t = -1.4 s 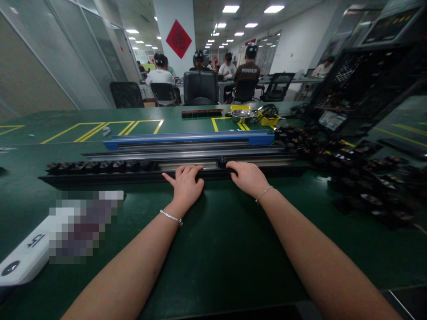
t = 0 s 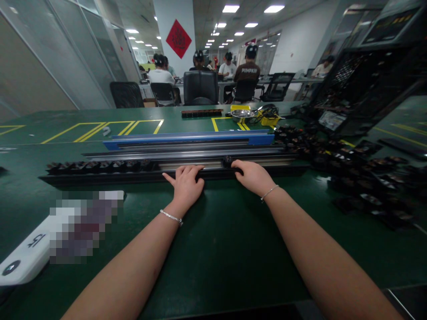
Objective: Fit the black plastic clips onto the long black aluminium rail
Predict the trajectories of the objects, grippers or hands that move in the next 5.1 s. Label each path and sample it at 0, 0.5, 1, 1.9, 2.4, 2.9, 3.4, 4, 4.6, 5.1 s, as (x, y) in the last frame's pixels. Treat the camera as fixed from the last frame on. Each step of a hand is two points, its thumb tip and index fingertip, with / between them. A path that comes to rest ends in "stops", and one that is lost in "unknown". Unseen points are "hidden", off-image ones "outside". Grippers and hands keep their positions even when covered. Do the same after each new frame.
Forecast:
black plastic clip: (228, 161) (230, 161) (232, 161) (235, 161) (237, 160) (239, 160) (239, 161) stops
right hand: (237, 172)/(231, 167) (239, 172)/(234, 167) (241, 172)/(235, 167) (244, 172)/(238, 167) (246, 172)/(241, 168) (247, 172)/(242, 167) (248, 171)/(243, 168) (248, 172)/(244, 168) stops

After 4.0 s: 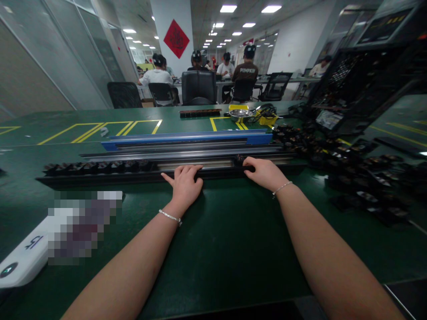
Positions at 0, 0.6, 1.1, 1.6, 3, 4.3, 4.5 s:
black plastic clip: (239, 160) (241, 160) (241, 160) (243, 160) (248, 160) (254, 160) (254, 160)
right hand: (246, 171)/(243, 167) (247, 171)/(245, 168) (247, 171)/(245, 168) (248, 171)/(247, 168) (252, 171)/(252, 168) (254, 170)/(258, 169) (254, 170)/(259, 169)

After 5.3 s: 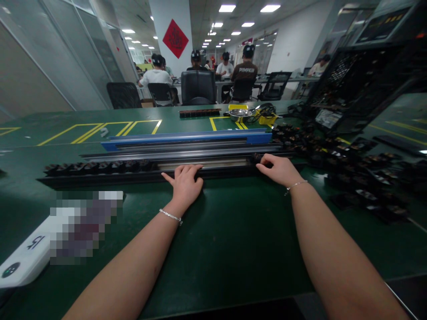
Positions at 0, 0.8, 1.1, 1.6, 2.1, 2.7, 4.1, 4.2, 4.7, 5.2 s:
black plastic clip: (258, 158) (261, 158) (262, 158) (269, 157) (268, 156) (269, 156) (274, 156) (276, 156) (279, 155) (282, 155)
right hand: (258, 166)/(262, 168) (264, 161)/(268, 168) (266, 160)/(267, 167) (262, 156)/(268, 155) (260, 158)/(265, 151) (261, 158)/(266, 151) (267, 158)/(269, 153) (269, 158)/(271, 153) (272, 157)/(275, 152) (275, 157)/(278, 152)

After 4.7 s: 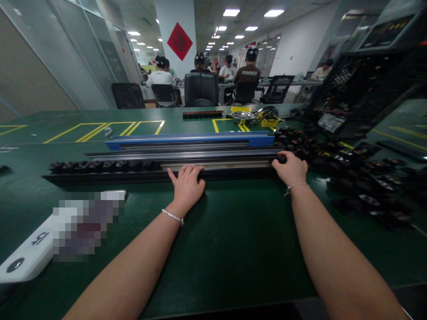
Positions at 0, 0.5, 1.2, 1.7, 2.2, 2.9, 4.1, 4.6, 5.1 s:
black plastic clip: (282, 158) (285, 158) (290, 158) (294, 158) (296, 158) (301, 159) (310, 158) (316, 158) (329, 162)
right hand: (275, 160)/(277, 155) (277, 160)/(280, 155) (283, 161)/(286, 155) (286, 160)/(290, 154) (287, 160)/(292, 155) (293, 161)/(297, 155) (300, 160)/(310, 155) (304, 159)/(314, 154) (315, 164)/(323, 159)

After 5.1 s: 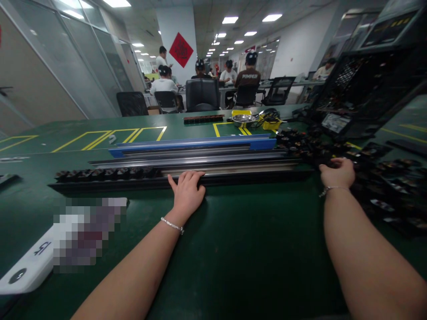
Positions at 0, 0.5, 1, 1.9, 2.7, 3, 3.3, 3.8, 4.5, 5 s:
black plastic clip: (334, 164) (321, 162) hidden hidden hidden hidden hidden hidden hidden hidden
black plastic clip: (153, 173) (153, 173) (151, 172) (154, 171) (157, 171) (159, 171) (160, 171) (163, 171) (166, 170) (167, 170)
left hand: (199, 186)/(204, 175) (198, 182)/(201, 173) (168, 173)/(158, 166) (170, 173)/(166, 168) (171, 174)/(172, 171) (171, 174)/(173, 170) (171, 173)/(173, 169) (173, 173)/(175, 168) (175, 173)/(178, 169) (177, 173)/(180, 169)
right hand: (319, 166)/(328, 161) (315, 165)/(314, 161) unknown

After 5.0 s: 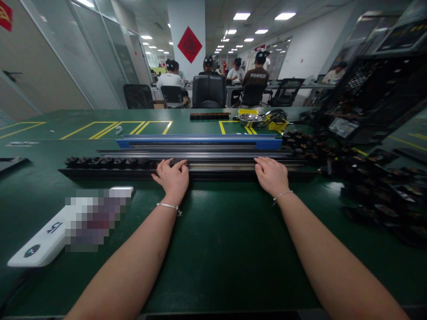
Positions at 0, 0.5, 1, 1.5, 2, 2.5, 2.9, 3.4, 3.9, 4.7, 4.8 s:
black plastic clip: (174, 163) (175, 162) (176, 162) (177, 162) (178, 162) (179, 162) (180, 162) (182, 162) stops

